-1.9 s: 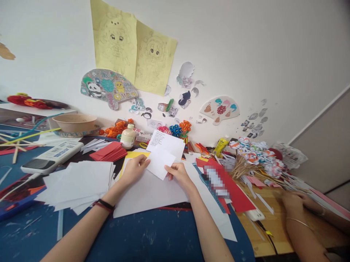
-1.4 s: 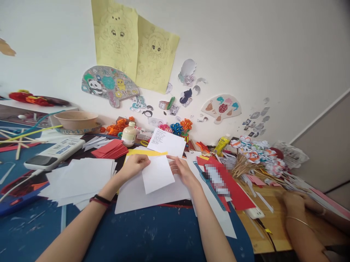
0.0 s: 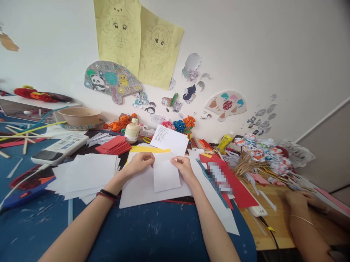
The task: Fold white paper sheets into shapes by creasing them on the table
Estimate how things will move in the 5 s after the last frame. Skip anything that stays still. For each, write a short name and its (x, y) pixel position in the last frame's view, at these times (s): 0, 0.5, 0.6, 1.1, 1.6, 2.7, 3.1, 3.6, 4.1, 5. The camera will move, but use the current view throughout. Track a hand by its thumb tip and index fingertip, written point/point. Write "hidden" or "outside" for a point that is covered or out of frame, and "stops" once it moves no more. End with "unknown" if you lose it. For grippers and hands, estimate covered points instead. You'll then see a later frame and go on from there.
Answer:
creased white paper square: (166, 172) (161, 173) (157, 179) (160, 186) (151, 159) (166, 158) (165, 158) (163, 163) (166, 159) (158, 171)
left hand: (151, 160)/(153, 164) (155, 158)/(152, 164) (155, 160)/(153, 166) (160, 163)/(159, 168) (144, 146)/(143, 151) (155, 152)/(157, 144) (154, 154)/(156, 144) (155, 155)/(159, 155) (159, 156)/(152, 164) (157, 152)/(154, 160)
right hand: (172, 160)/(171, 161) (170, 161)/(169, 163) (167, 166)/(166, 168) (165, 167)/(163, 170) (171, 158)/(165, 161) (175, 157)/(177, 165) (175, 157)/(177, 164) (175, 156)/(168, 158) (174, 156)/(168, 156) (165, 166)/(161, 165)

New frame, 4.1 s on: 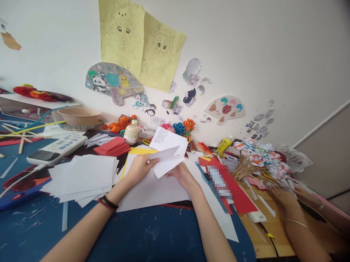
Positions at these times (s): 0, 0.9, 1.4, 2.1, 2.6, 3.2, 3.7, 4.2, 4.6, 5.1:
creased white paper square: (166, 162) (157, 173) (159, 171) (160, 168) (163, 174) (161, 190) (167, 183) (163, 180) (158, 192) (152, 179)
left hand: (158, 159)/(152, 167) (157, 154)/(153, 162) (157, 161)/(159, 151) (165, 164)/(163, 159) (162, 157)/(162, 160) (162, 170)/(162, 173) (157, 168)/(156, 172) (160, 163)/(156, 168) (163, 168)/(160, 172) (154, 158)/(150, 163)
right hand: (174, 158)/(167, 158) (165, 169)/(161, 167) (168, 163)/(164, 164) (169, 164)/(167, 162) (182, 154)/(174, 156) (164, 168)/(164, 171) (169, 167)/(171, 168) (171, 164)/(170, 167) (164, 172)/(164, 174) (171, 170)/(170, 173)

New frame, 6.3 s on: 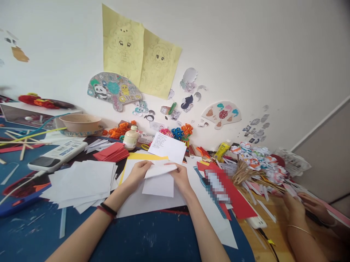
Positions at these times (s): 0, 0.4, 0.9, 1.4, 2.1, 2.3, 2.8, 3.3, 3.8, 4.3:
creased white paper square: (159, 177) (162, 175) (161, 193) (160, 195) (160, 193) (160, 193) (154, 180) (154, 179) (155, 177) (153, 180)
left hand: (155, 163)/(154, 167) (158, 167)/(156, 174) (158, 169)/(164, 161) (159, 173)/(159, 178) (161, 172)/(161, 175) (161, 171)/(162, 174) (151, 168)/(147, 171) (148, 168)/(144, 175) (149, 168)/(142, 176) (149, 170)/(141, 178)
right hand: (167, 169)/(166, 165) (169, 166)/(167, 168) (163, 177)/(165, 181) (163, 180)/(161, 181) (164, 175)/(162, 177) (165, 173)/(162, 174) (170, 171)/(168, 172) (170, 172)/(168, 166) (170, 172)/(168, 167) (170, 172)/(170, 179)

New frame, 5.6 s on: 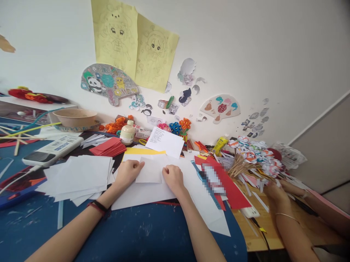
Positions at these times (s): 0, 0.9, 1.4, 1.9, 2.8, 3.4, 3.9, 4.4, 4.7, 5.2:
creased white paper square: (149, 171) (149, 171) (150, 171) (149, 172) (149, 173) (148, 170) (163, 169) (169, 171) (170, 172) (171, 176)
left hand: (143, 162)/(134, 171) (143, 170)/(133, 178) (142, 173)/(132, 179) (144, 173)/(132, 180) (142, 177)/(132, 180) (141, 172)/(129, 178) (158, 170)/(153, 178) unknown
right hand: (166, 168)/(166, 175) (164, 171)/(166, 175) (165, 172)/(166, 176) (165, 178)/(165, 177) (165, 182)/(164, 177) (178, 170)/(178, 162) (178, 171)/(177, 161) (178, 169)/(178, 161) stops

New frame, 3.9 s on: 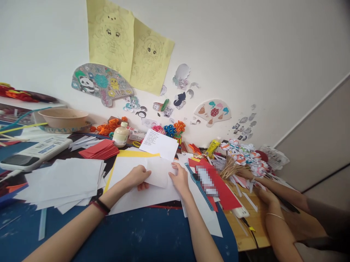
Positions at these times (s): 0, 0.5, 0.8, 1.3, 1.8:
creased white paper square: (157, 172) (163, 174) (164, 175) (166, 179) (162, 168)

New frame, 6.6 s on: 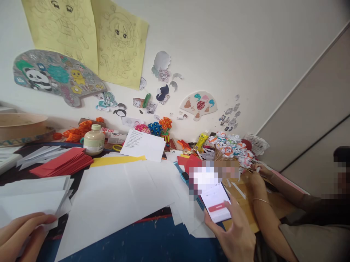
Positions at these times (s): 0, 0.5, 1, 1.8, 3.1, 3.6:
smartphone: (213, 196) (199, 176) (198, 182) stops
large white paper sheet: (120, 198) (120, 198) (120, 198) (120, 198) (124, 195) (124, 191)
right hand: (210, 206)/(229, 199) (199, 184)/(209, 173) (163, 186)/(162, 176) (140, 182)/(139, 170) (179, 172)/(177, 165) (158, 175)/(155, 167)

